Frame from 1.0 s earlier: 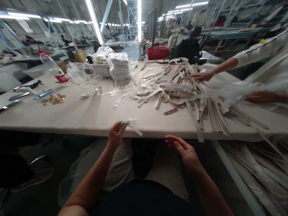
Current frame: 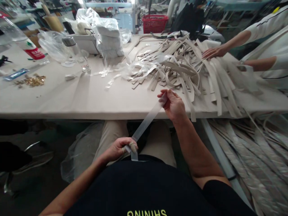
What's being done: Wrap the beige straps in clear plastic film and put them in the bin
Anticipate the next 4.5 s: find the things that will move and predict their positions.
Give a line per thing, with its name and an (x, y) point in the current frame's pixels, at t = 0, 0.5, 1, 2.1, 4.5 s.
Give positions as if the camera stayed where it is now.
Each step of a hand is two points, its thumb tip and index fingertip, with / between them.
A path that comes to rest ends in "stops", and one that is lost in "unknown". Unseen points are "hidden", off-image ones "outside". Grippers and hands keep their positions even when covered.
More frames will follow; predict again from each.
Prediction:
clear plastic film strip: (145, 126) (161, 119) (127, 125) (145, 129) (144, 132)
left hand: (135, 148)/(135, 152) (122, 137)/(122, 137) (106, 109)/(126, 117) (148, 140)/(147, 141) (147, 136)/(147, 138)
right hand: (167, 87)/(162, 92) (222, 92)/(222, 90) (153, 140)/(156, 137) (141, 120)/(142, 123) (140, 80)/(140, 81)

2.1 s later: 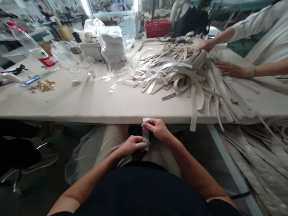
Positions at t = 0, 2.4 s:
right hand: (142, 124)/(143, 127) (141, 83)/(142, 85)

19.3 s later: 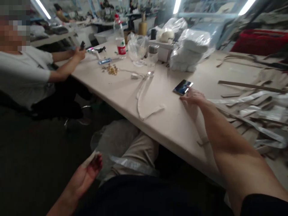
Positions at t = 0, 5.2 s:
black smartphone: (183, 88) (175, 84)

